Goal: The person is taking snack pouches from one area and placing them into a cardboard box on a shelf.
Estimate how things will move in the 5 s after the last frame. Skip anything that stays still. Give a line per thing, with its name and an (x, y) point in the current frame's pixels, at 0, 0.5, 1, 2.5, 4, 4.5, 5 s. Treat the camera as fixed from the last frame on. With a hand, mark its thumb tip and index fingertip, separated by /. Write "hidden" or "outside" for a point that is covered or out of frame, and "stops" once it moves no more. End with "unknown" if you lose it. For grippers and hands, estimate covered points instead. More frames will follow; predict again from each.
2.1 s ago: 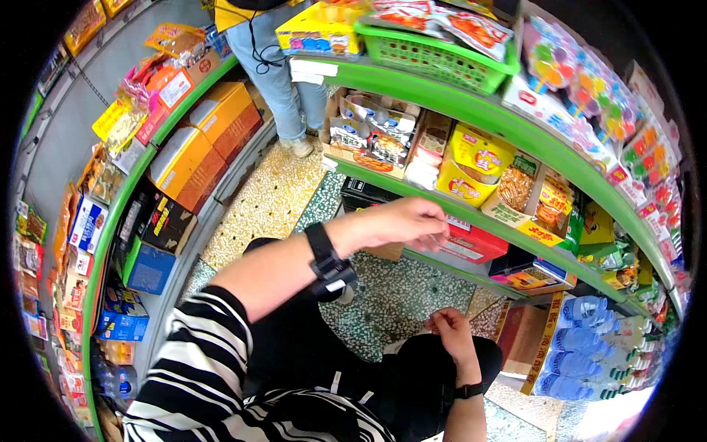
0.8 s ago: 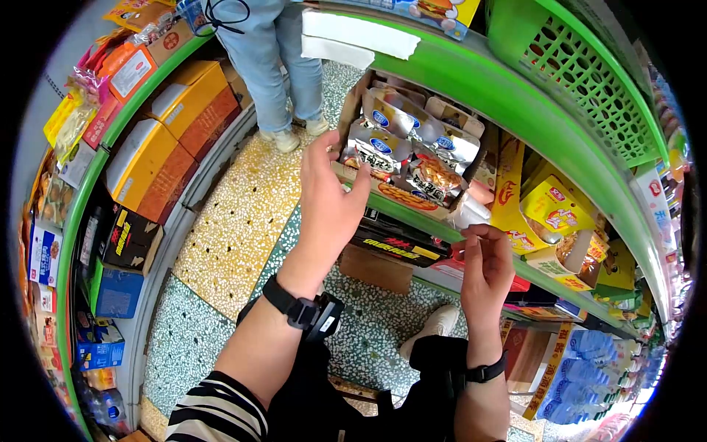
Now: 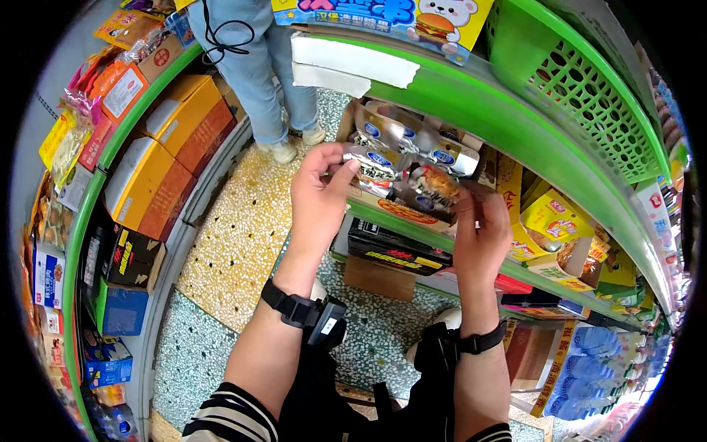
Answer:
bunch of silver peanut pouches: (431, 188) (461, 226) (459, 271) (335, 197) (445, 283) (420, 276) (417, 253)
silver peanut pouch: (373, 168) (382, 183) hidden hidden hidden hidden hidden
left hand: (358, 164)/(349, 150) (356, 184)/(353, 173) (462, 283)/(447, 243) (333, 192)/(319, 173) (446, 285)/(437, 249) (415, 280)/(412, 240) (409, 267)/(408, 241)
right hand: (464, 198)/(468, 191) (504, 230)/(505, 219) (482, 264)/(486, 261) (378, 169)/(400, 160) (474, 288)/(490, 259) (410, 298)/(460, 239) (418, 310)/(466, 242)

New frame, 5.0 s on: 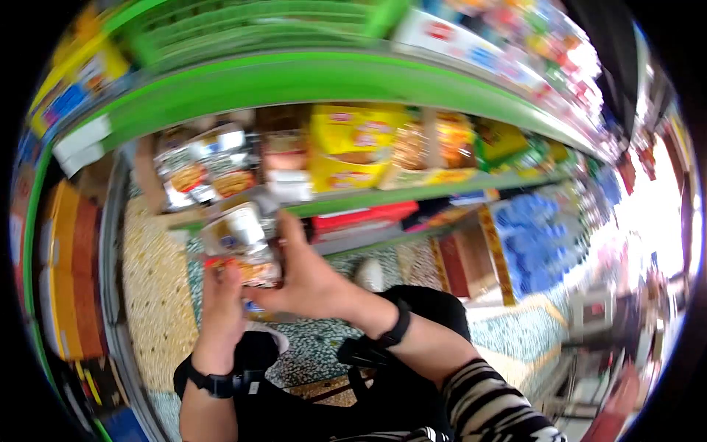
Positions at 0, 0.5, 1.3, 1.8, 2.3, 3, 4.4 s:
bunch of silver peanut pouches: (243, 243) (305, 267) (326, 269) (295, 280) (240, 306) (196, 292) (227, 288)
silver peanut pouch: (226, 166) (226, 166) (226, 166) (226, 166) (226, 166) (224, 180) (324, 233)
left hand: (225, 261)/(231, 238) (314, 281)/(290, 242) (340, 270)/(314, 235) (305, 277)/(289, 237) (226, 331)/(245, 250) (184, 312)/(204, 238) (224, 300)/(235, 253)
right hand: (250, 294)/(267, 209) (312, 306)/(321, 229) (331, 292)/(346, 228) (358, 233)/(324, 224) (250, 201)/(250, 175) (213, 196)/(215, 156) (317, 249)/(331, 206)

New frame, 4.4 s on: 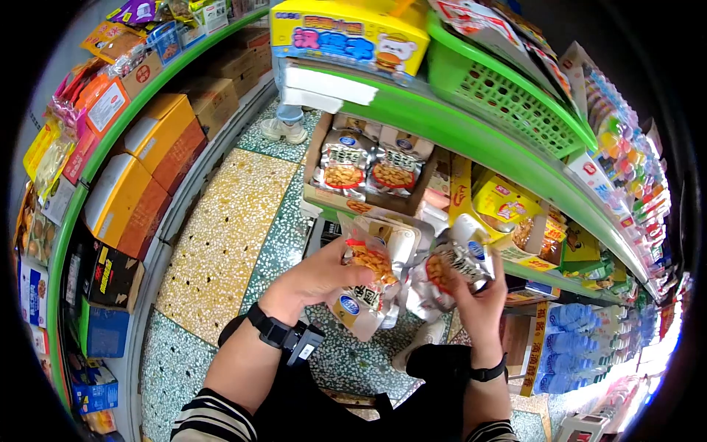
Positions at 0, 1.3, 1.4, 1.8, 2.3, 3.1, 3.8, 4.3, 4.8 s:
bunch of silver peanut pouches: (371, 273) (442, 298) (439, 305) (430, 302) (414, 314) (382, 328) (368, 330) (396, 336) (399, 341)
left hand: (374, 282)/(385, 248) (447, 296)/(437, 274) (448, 303)/(435, 275) (442, 290)/(420, 265) (421, 302)/(406, 282) (386, 316)/(375, 332) (378, 323)/(375, 332) (401, 330)/(396, 332) (411, 331)/(408, 332)
right hand: (452, 274)/(474, 248) (467, 302)/(486, 262) (449, 308)/(476, 264) (438, 305)/(466, 261) (420, 314)/(433, 279) (389, 320)/(393, 317) (368, 333)/(377, 327) (410, 341)/(398, 336) (406, 340)/(408, 327)

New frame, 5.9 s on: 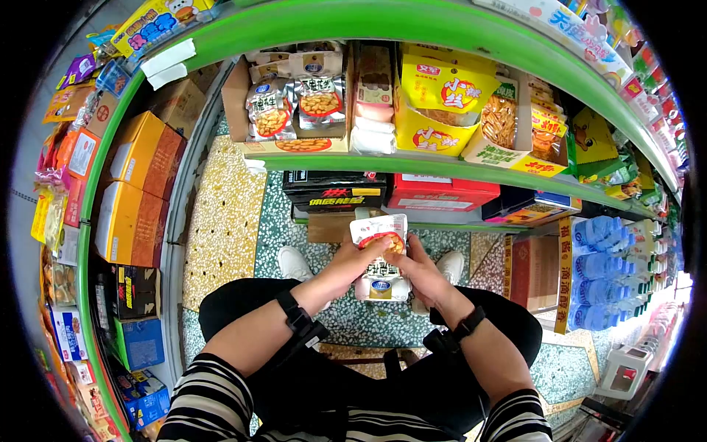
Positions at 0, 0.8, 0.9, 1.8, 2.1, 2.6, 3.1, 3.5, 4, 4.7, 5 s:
bunch of silver peanut pouches: (380, 256) (396, 249) (398, 249) (409, 241) (419, 239) (412, 247) (385, 252) (361, 254) (271, 214) (257, 199) (257, 193)
pair of silver peanut pouches: (319, 97) (319, 97) (319, 97) (319, 97) (319, 97) (319, 97) (319, 97) (319, 97) (312, 94) (316, 105) (307, 108)
left hand: (386, 239)/(387, 235) (387, 238)/(379, 226) (390, 240)/(380, 224) (410, 232)/(412, 228) (420, 235)/(428, 237) (425, 241)/(412, 236) (396, 249)/(402, 242) (363, 247)/(360, 228) (268, 208)/(264, 186) (255, 197)/(248, 179) (254, 191)/(250, 172)
right hand: (389, 252)/(392, 236) (399, 245)/(404, 229) (397, 246)/(401, 229) (420, 234)/(421, 220) (420, 248)/(433, 221) (410, 265)/(427, 228) (402, 258)/(408, 227) (380, 189)/(384, 176) (279, 101)/(291, 54) (270, 103)/(290, 66) (258, 106)/(275, 72)

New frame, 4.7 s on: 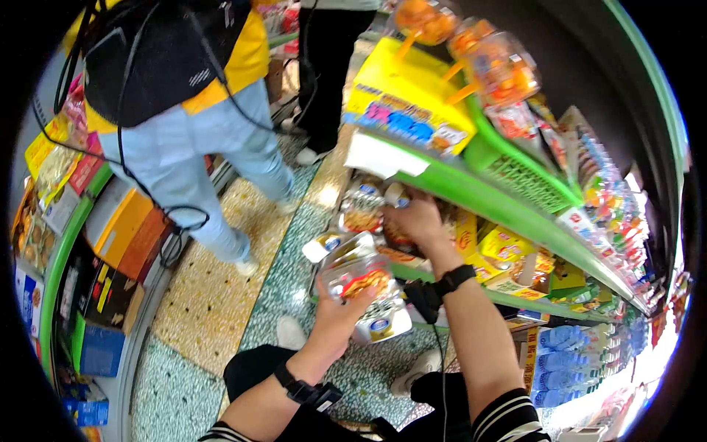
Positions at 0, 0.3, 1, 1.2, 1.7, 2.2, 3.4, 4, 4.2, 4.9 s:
bunch of silver peanut pouches: (362, 292) (362, 286) (368, 289) (377, 304) (405, 327) (425, 333) (434, 355) (440, 348) (438, 352) (436, 356)
pair of silver peanut pouches: (398, 218) (393, 219) (439, 246) (460, 283) (447, 339) (443, 358) hidden hidden hidden hidden
left hand: (373, 292)/(347, 269) (367, 286)/(354, 264) (369, 297)/(365, 271) (374, 315)/(381, 291) (403, 331)/(408, 316) (426, 332)/(425, 328) (445, 361)/(439, 349) (440, 350)/(436, 342) (442, 357)/(433, 347) (438, 356)/(430, 352)
right hand: (382, 210)/(401, 183) (377, 211)/(390, 183) (470, 242)/(474, 230) (487, 284)/(492, 272) (468, 337)/(471, 326) (472, 344)/(466, 329) (461, 349)/(455, 336) (477, 345)/(469, 334) (466, 353)/(455, 337) (442, 371)/(454, 340)

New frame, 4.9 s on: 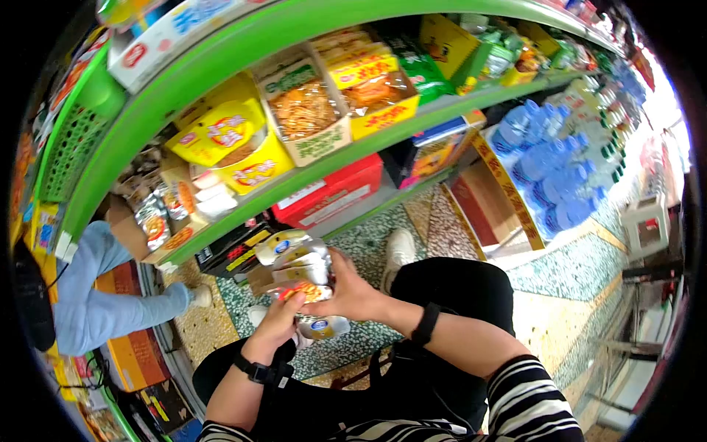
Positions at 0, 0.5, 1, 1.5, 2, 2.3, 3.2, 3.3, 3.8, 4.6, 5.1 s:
bunch of silver peanut pouches: (304, 290) (308, 288) (385, 328) (447, 351) (504, 351) (540, 305) (372, 275) (320, 285) (328, 297) stops
left hand: (299, 291)/(310, 281) (295, 292)/(306, 275) (360, 336)/(358, 295) (405, 360)/(391, 337) (492, 389)/(467, 326) (473, 364)/(457, 312) (294, 292)/(307, 273) (282, 281)/(309, 271) (319, 292)/(326, 296) (326, 293)/(327, 295) (326, 309)/(324, 305)
right hand: (306, 310)/(326, 250) (315, 320)/(335, 239) (402, 378)/(423, 262) (509, 419)/(499, 294) (522, 385)/(512, 299) (541, 326)/(537, 276) (371, 296)/(368, 246) (306, 291)/(310, 264) (322, 302)/(332, 289) (328, 305)/(345, 285) (329, 306)/(346, 286)

